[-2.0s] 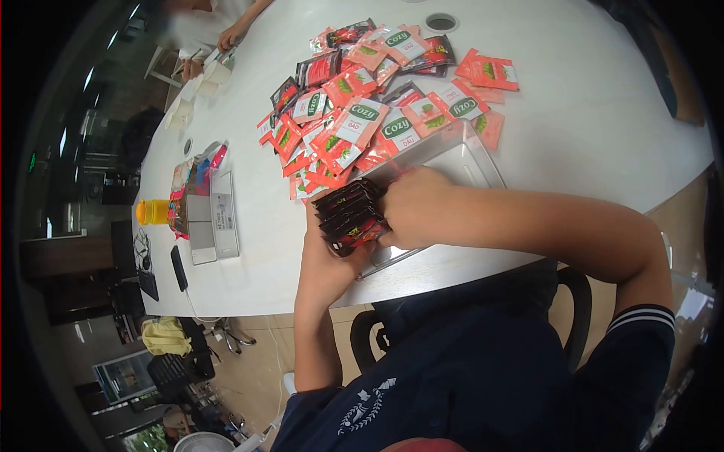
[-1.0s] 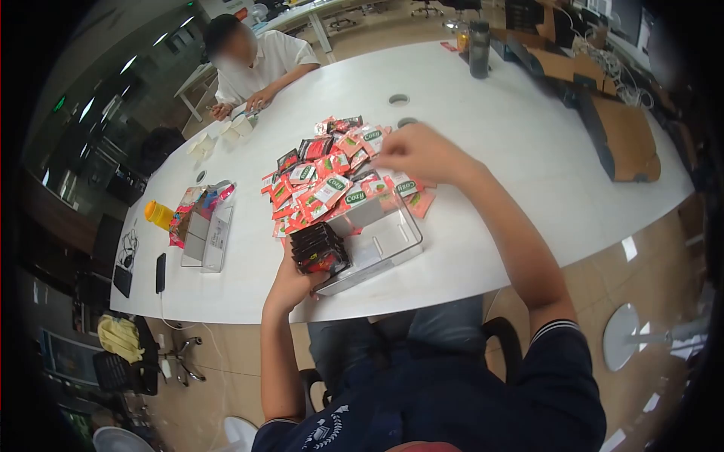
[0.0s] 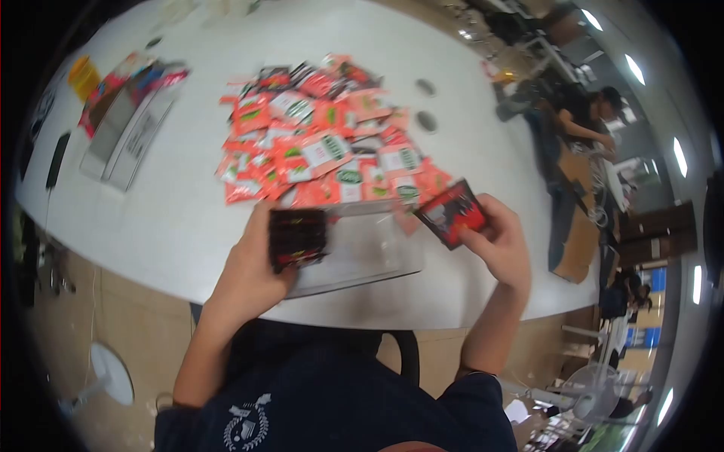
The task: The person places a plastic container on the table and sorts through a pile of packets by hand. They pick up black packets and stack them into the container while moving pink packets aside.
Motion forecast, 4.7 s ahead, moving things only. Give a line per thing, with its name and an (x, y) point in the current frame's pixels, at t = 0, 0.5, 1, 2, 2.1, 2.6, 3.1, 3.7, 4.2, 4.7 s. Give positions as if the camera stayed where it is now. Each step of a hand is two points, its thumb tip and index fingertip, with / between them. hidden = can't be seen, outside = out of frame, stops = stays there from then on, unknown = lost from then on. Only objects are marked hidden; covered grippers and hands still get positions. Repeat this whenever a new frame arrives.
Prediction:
black and red packet: (452, 215) (286, 246) (294, 265) (294, 267) (297, 267) stops
black and red packet: (366, 147) (366, 147) (366, 147) (366, 147) (366, 147) (366, 147) (366, 147) hidden hidden (419, 139)
left hand: (291, 262)/(285, 208) (290, 273)/(276, 209) (286, 291)/(273, 202) (314, 305)/(258, 229) (307, 301)/(255, 229) (307, 298)/(254, 231) (308, 298)/(257, 231) (297, 85)/(309, 71) (296, 110)/(306, 88) (290, 86)/(293, 54)
right hand: (460, 229)/(458, 215) (323, 257)/(305, 235) (314, 274)/(313, 254) (320, 290)/(335, 271) (322, 287)/(338, 272) (345, 275)/(355, 268) (341, 268)/(343, 260) (366, 150)/(364, 141) (371, 163)/(381, 159) (443, 139)/(445, 139)

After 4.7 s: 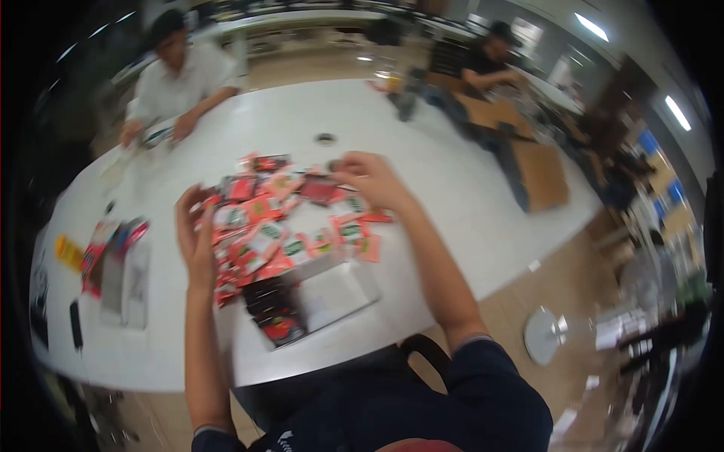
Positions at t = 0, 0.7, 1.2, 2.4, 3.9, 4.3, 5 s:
black and red packet: (319, 190) (278, 259) (277, 254) (306, 277) (292, 275) stops
black and red packet: (210, 199) (210, 199) (210, 199) (210, 199) (214, 198) (210, 186) (316, 270)
left hand: (208, 209)/(200, 187) (282, 274)/(243, 205) (272, 265)/(253, 225) (217, 242)/(217, 230) (215, 209)/(211, 205) (180, 184)/(192, 181) (271, 259)/(274, 239)
right hand: (334, 179)/(339, 177) (310, 252)/(311, 215) (299, 266)/(302, 248) (310, 283)/(335, 281) (384, 185)/(383, 208) (364, 196)/(362, 212) (322, 281)/(323, 268)

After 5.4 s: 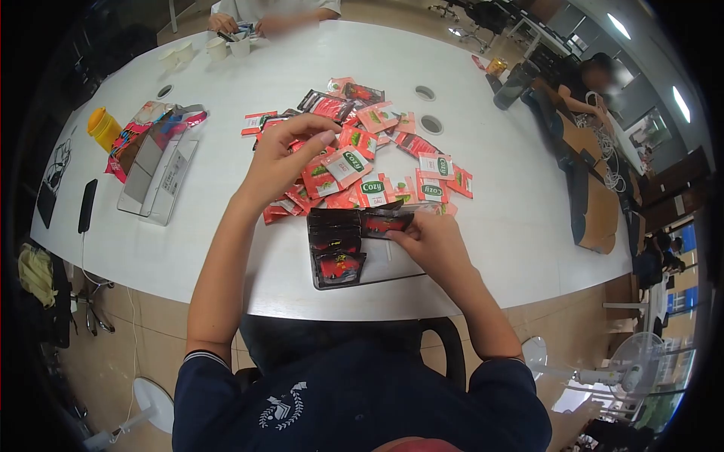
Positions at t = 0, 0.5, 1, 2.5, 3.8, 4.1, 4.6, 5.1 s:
black and red packet: (416, 146) (416, 146) (416, 146) (395, 228) (382, 229) (382, 229) (382, 229) hidden
black and red packet: hidden hidden hidden hidden (306, 132) (284, 132) (388, 174) (388, 231)
pink Cozy tea packet: (347, 165) (347, 165) (347, 165) (347, 165) (350, 165) (362, 170) stops
left hand: (329, 138)/(336, 130) (326, 140)/(332, 128) (318, 139)/(325, 126) (293, 129)/(315, 115) (287, 150)/(294, 138) (281, 127)/(279, 115) (374, 148)/(378, 133) (307, 123)/(324, 129)
right hand: (392, 237)/(407, 233) (378, 235)/(404, 243) (418, 150)/(434, 148) (409, 238)/(410, 227) (473, 149)/(466, 162) (472, 151)/(464, 163) (394, 215)/(394, 173) (393, 246)/(400, 237)

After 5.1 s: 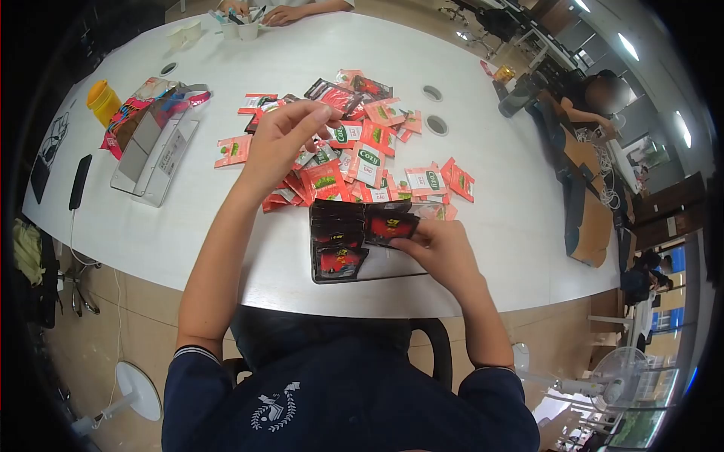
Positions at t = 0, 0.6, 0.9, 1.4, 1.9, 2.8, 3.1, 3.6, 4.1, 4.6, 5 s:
black and red packet: hidden hidden hidden (263, 121) (262, 89) (405, 232) (384, 238) stops
pink Cozy tea packet: (259, 103) (259, 103) (263, 102) (263, 102) (274, 90) stops
left hand: (320, 110)/(336, 119) (301, 105)/(312, 111) (261, 117)/(261, 103) (268, 137)/(269, 106) (236, 97)/(233, 78) (264, 115)/(264, 94) (259, 119)/(258, 98) (256, 122)/(255, 98) (258, 119)/(262, 102) (285, 99)/(277, 85) (282, 104)/(276, 95)
right hand: (395, 243)/(402, 235) (385, 241)/(405, 249) (483, 195)/(475, 198) (486, 160)/(476, 169) (483, 160)/(473, 167) (426, 245)/(430, 241) (399, 243)/(405, 245) (384, 248)/(410, 250) (425, 254)/(431, 240) (479, 160)/(475, 156) (477, 162)/(475, 158)

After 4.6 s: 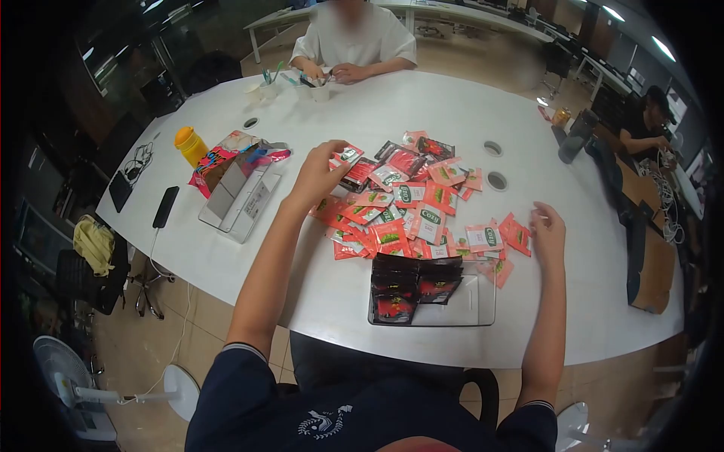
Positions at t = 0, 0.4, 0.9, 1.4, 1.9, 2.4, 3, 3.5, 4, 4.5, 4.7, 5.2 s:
black and red packet: (360, 172) (360, 159) (438, 228) (441, 291) (437, 295) stops
black and red packet: hidden hidden hidden hidden hidden (370, 168) (363, 171) (340, 155) (347, 160) (347, 174) (346, 179) (339, 172)
pink Cozy tea packet: (388, 176) (388, 176) (388, 176) (388, 176) (388, 176) (388, 176) (378, 176) (364, 169) (369, 174) (371, 175) stops
left hand: (354, 163)/(347, 150) (352, 166)/(348, 158) (424, 242)/(439, 217) (381, 182)/(384, 174) (366, 179)/(368, 168) (376, 179)/(375, 156) (374, 187)/(368, 165) (351, 173)/(328, 155) (352, 169)/(332, 164) (356, 179)/(338, 176) (354, 193)/(336, 182) (342, 176)/(343, 165)
right hand: (535, 213)/(532, 210) (532, 215)/(530, 211) (449, 242)/(451, 209) (445, 297)/(456, 288) (434, 300)/(455, 304) (528, 238)/(525, 258) (533, 240)/(527, 258) (529, 241)/(525, 261) (528, 242)/(524, 260) stops

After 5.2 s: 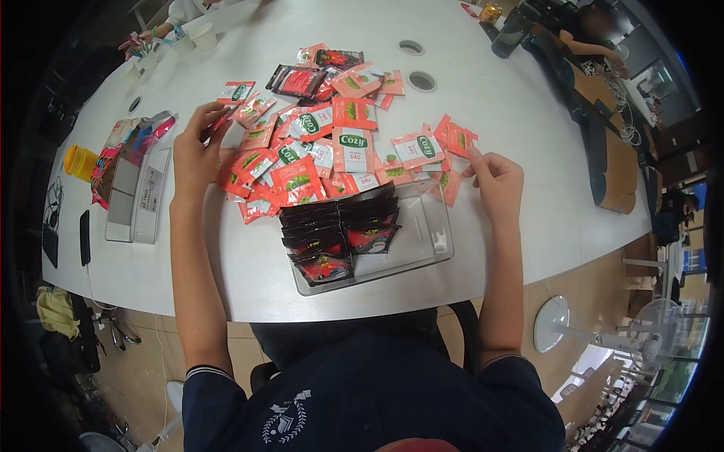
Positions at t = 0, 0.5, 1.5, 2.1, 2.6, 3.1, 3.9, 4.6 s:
black and red packet: (221, 121) (219, 122) (229, 121) (220, 130) (219, 117) (225, 118) (250, 122) (470, 158)
left hand: (225, 124)/(223, 111) (218, 124)/(223, 102) (227, 121)/(228, 112) (236, 141)/(228, 113) (217, 126)/(221, 103) (214, 126)/(220, 106) (269, 125)/(265, 94) (304, 133)/(323, 94)

